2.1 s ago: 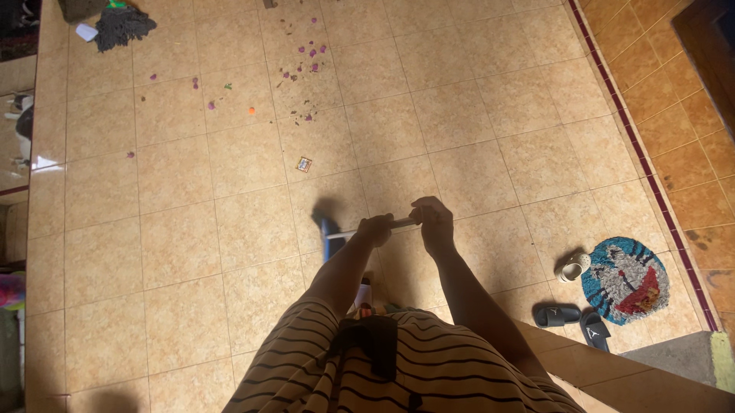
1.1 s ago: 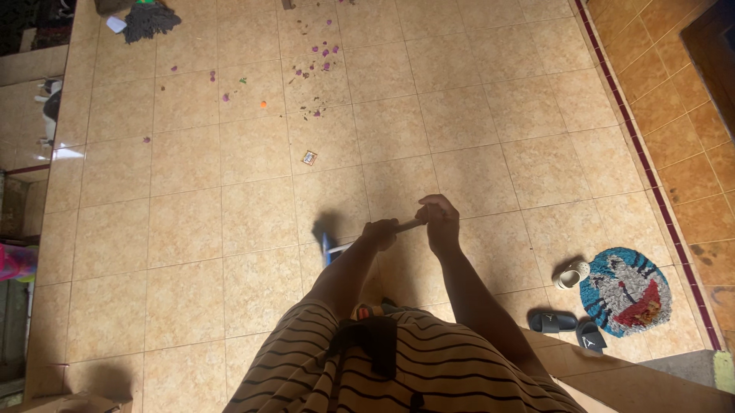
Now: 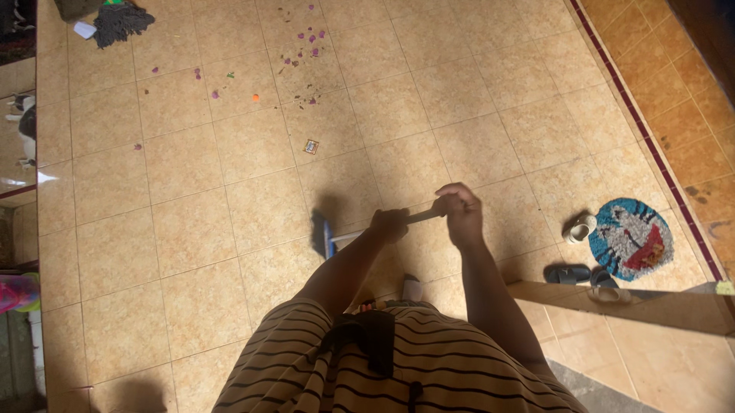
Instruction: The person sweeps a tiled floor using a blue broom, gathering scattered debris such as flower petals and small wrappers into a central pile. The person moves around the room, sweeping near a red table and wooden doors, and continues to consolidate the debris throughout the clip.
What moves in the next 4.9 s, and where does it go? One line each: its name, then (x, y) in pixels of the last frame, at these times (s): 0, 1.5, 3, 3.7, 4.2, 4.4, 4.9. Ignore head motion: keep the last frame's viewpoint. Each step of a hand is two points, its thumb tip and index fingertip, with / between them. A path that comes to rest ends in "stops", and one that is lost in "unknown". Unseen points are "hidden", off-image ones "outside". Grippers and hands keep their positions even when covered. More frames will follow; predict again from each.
blue broom: (351, 235) (400, 220) (344, 270) (413, 173) (388, 182) (404, 157) (340, 171)
left hand: (406, 227)/(406, 221) (429, 234)/(431, 239) (384, 254)/(388, 249) (435, 187)/(441, 182) (422, 176)/(424, 174) (441, 159)/(441, 157) (375, 167)/(377, 163)
right hand: (449, 192)/(439, 196) (431, 225)/(425, 217) (411, 231)/(404, 231) (446, 162)/(439, 159) (472, 137)/(469, 132) (483, 115)/(482, 102) (390, 129)/(384, 126)

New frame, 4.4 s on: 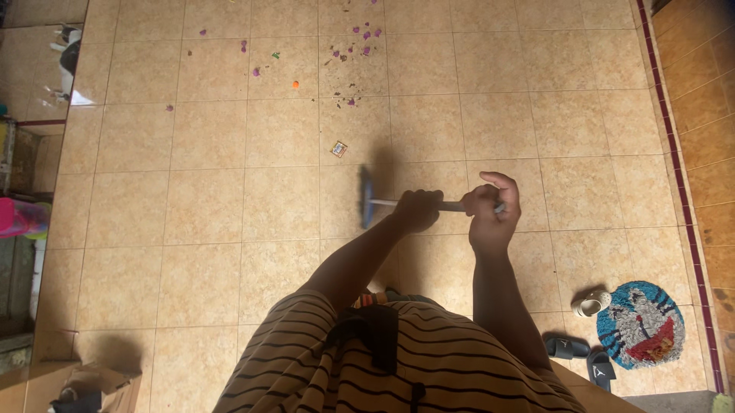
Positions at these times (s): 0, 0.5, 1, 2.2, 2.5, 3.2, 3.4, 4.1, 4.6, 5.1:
blue broom: (388, 203) (324, 191) (310, 170) (340, 107) (324, 121) (374, 63) (417, 93) (364, 79) (388, 61) (330, 86)
small square wrapper: (339, 149) (339, 149) (339, 149) (339, 149) (308, 112) (257, 119) stops
left hand: (432, 211)/(433, 207) (366, 193)/(370, 188) (369, 173)/(367, 173) (382, 129)/(386, 130) (366, 126)/(378, 123) (423, 84)/(422, 83) (430, 85)/(432, 92) (416, 89)/(413, 85) (415, 90)/(413, 90) (378, 95)/(378, 97)
right hand: (479, 193)/(481, 180) (383, 167)/(377, 163) (367, 143)/(359, 135) (375, 90)/(366, 83) (378, 84)/(370, 82) (433, 18)/(426, 9) (418, 36)/(409, 30) (475, 18)/(470, 11) (427, 27)/(419, 22) (431, 37)/(427, 34)

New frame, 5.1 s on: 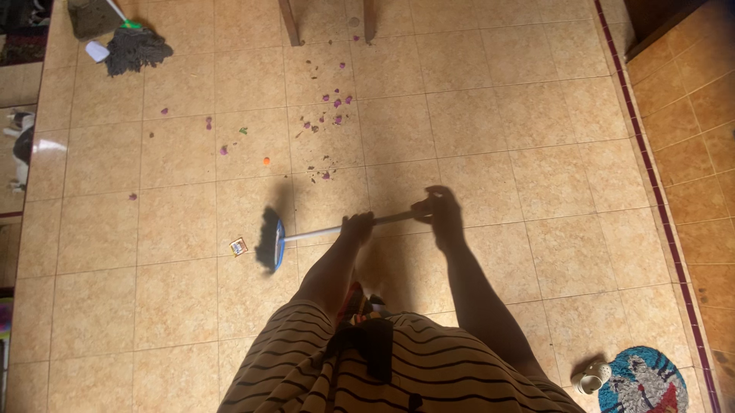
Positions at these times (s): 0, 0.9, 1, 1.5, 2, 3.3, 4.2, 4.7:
blue broom: (325, 231) (325, 209) (317, 210) (379, 164) (327, 170) (311, 170) (348, 140) (351, 144)
bunch of dry leaf bits: (320, 171) (320, 171) (320, 171) (320, 171) (320, 171) hidden (257, 212) (257, 212)
left hand: (373, 220)/(373, 220) (370, 204)/(368, 200) (367, 202)/(365, 198) (409, 175)/(408, 170) (361, 173)/(360, 174) (359, 157)/(355, 154) (387, 136)/(390, 132) (397, 138)/(394, 136)
right hand: (431, 194)/(425, 188) (401, 169)/(398, 166) (405, 164)/(401, 160) (393, 131)/(393, 120) (357, 130)/(356, 123) (380, 107)/(377, 121) (401, 84)/(399, 99) (441, 76)/(434, 93)

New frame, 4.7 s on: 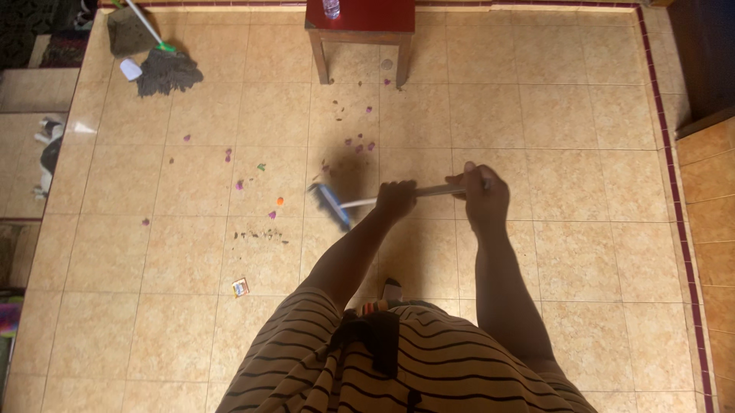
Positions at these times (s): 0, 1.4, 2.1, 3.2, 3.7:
blue broom: (364, 202) (371, 191) (357, 174) (366, 102) (347, 106)
cluster of purple petals: (354, 151) (354, 151) (332, 132) (295, 71) (295, 71)
left hand: (413, 194)/(411, 191) (410, 204)/(412, 199) (404, 178)/(404, 174) (414, 114)/(411, 109) (385, 117)/(384, 112)
right hand: (468, 164)/(458, 177) (407, 199)/(412, 205) (436, 148)/(434, 155) (426, 62)/(430, 74) (385, 72)/(392, 80)

